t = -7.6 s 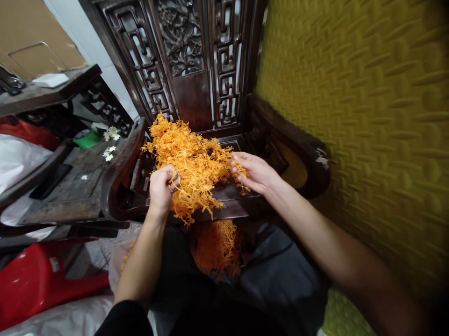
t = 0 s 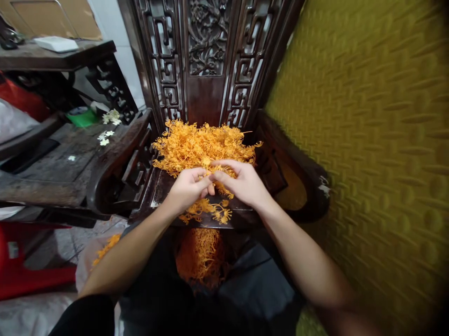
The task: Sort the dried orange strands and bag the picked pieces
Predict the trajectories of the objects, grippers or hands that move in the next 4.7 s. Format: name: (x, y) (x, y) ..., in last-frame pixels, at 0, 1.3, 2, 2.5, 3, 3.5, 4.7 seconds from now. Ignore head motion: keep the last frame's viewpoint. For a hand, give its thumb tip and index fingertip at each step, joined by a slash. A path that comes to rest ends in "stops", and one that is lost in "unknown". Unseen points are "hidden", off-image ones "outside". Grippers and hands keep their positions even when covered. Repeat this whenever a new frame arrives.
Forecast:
long dried orange sprig: (207, 201) (202, 192) (203, 197) (191, 199) (195, 194) (194, 198) (198, 200)
left hand: (220, 176)/(214, 190) (201, 168)/(206, 159) (208, 167)/(208, 162) (194, 159)/(187, 167) (202, 158)/(195, 165) (207, 162)/(199, 167) (191, 147)/(187, 160)
right hand: (214, 170)/(215, 171) (228, 163)/(218, 154) (210, 175)/(208, 166) (234, 154)/(236, 159) (206, 173)/(205, 177) (205, 175)/(210, 181) (215, 163)/(220, 169)

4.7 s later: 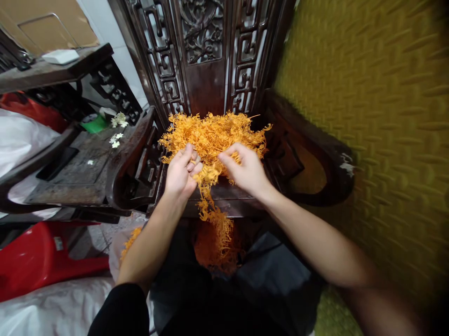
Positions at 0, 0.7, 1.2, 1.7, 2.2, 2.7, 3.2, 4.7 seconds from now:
long dried orange sprig: (206, 191) (199, 192) (199, 190) (201, 191) (199, 189) (200, 184) (213, 191) (201, 190)
handful of small orange pieces: (236, 159) (247, 155) (271, 146) (248, 155) (249, 158) (270, 147) (234, 167) (232, 169)
left hand: (194, 139)/(191, 153) (223, 161)/(215, 155) (212, 156)/(207, 161) (218, 176)/(215, 176) (215, 171)/(216, 167) (214, 168)/(213, 168) (219, 154)/(213, 154) (186, 141)/(193, 146)
right hand: (220, 152)/(226, 158) (232, 148)/(235, 155) (265, 124)/(267, 137) (232, 145)/(237, 154) (231, 153)/(221, 152) (256, 133)/(259, 142) (212, 172)/(210, 170) (214, 170)/(210, 170)

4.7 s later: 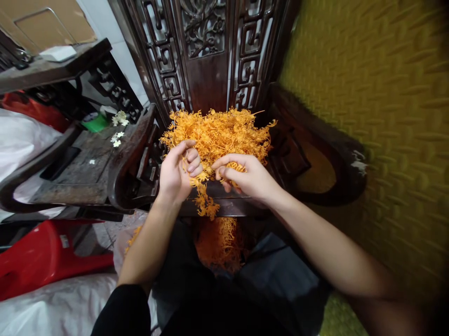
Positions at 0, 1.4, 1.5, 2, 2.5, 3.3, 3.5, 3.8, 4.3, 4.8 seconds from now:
long dried orange sprig: (203, 189) (206, 198) (202, 198) (180, 181) (194, 199) (185, 190) (191, 189) (194, 194) (209, 195) (203, 188)
handful of small orange pieces: (235, 168) hidden hidden (242, 167) (211, 183) (263, 146) (232, 171) (207, 187) (236, 170) (240, 168)
left hand: (187, 139)/(194, 145) (161, 138)/(178, 158) (161, 138)/(176, 157) (125, 140)/(137, 152) (145, 138)/(155, 153) (132, 141)/(140, 155) (134, 140)/(143, 154) (143, 129)/(170, 137) (213, 168)/(208, 175) (202, 154)/(198, 163)
right hand: (217, 169)/(212, 169) (200, 182)/(198, 178) (201, 182)/(197, 181) (229, 170)/(236, 165) (194, 192)/(193, 186) (248, 140)/(251, 134) (211, 174)/(205, 168) (196, 185)/(197, 190) (217, 175)/(214, 179) (223, 166)/(225, 177)

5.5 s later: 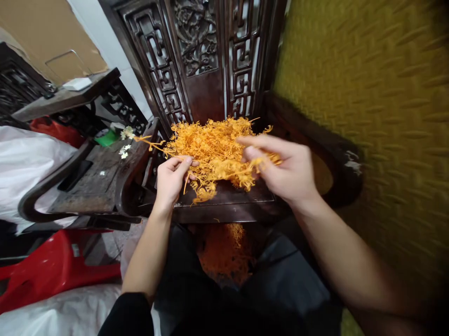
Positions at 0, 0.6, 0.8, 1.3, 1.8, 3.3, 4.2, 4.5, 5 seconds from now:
long dried orange sprig: (193, 168) (192, 162) (203, 176) (174, 174) (182, 183) (181, 178) (190, 182) (189, 189) (168, 186)
handful of small orange pieces: (270, 161) (222, 176) (225, 169) (243, 171) (243, 179) (226, 180) (241, 173) (238, 174) (282, 149)
left hand: (193, 157)/(194, 159) (195, 153)/(192, 161) (206, 161)/(200, 168) (174, 155)/(164, 166) (185, 161)/(174, 169) (183, 161)/(174, 169) (193, 166)/(183, 171) (192, 167)/(181, 174) (180, 162)/(174, 167)
right hand: (251, 148)/(241, 139) (205, 170)/(204, 178) (208, 162)/(207, 167) (234, 157)/(228, 158) (229, 157)/(221, 169) (209, 175)/(203, 170) (225, 168)/(217, 162) (220, 163)/(230, 169) (276, 128)/(272, 125)

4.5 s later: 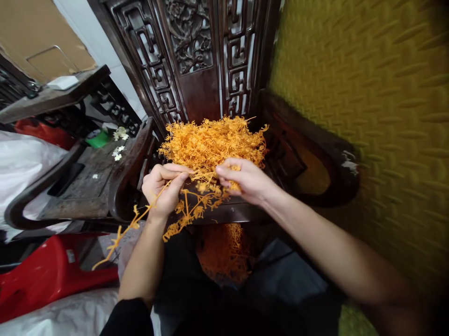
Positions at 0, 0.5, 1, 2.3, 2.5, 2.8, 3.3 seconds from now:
long dried orange sprig: (184, 194) (161, 192) (167, 180) (182, 191) (175, 183) (178, 179) (191, 175)
handful of small orange pieces: (234, 177) (279, 153) (218, 208) (228, 193) (255, 160) (228, 183) (238, 182)
left hand: (187, 172)/(175, 179) (174, 166)/(167, 172) (155, 161)/(150, 171) (187, 179)/(193, 179) (190, 173)/(188, 165) (191, 175)/(191, 155) (178, 167)/(183, 167)
right hand: (216, 167)/(226, 172) (273, 131)/(268, 128) (196, 191)/(207, 206) (217, 188)/(216, 196) (238, 153)/(232, 141) (205, 184)/(203, 180) (225, 185)/(229, 191)

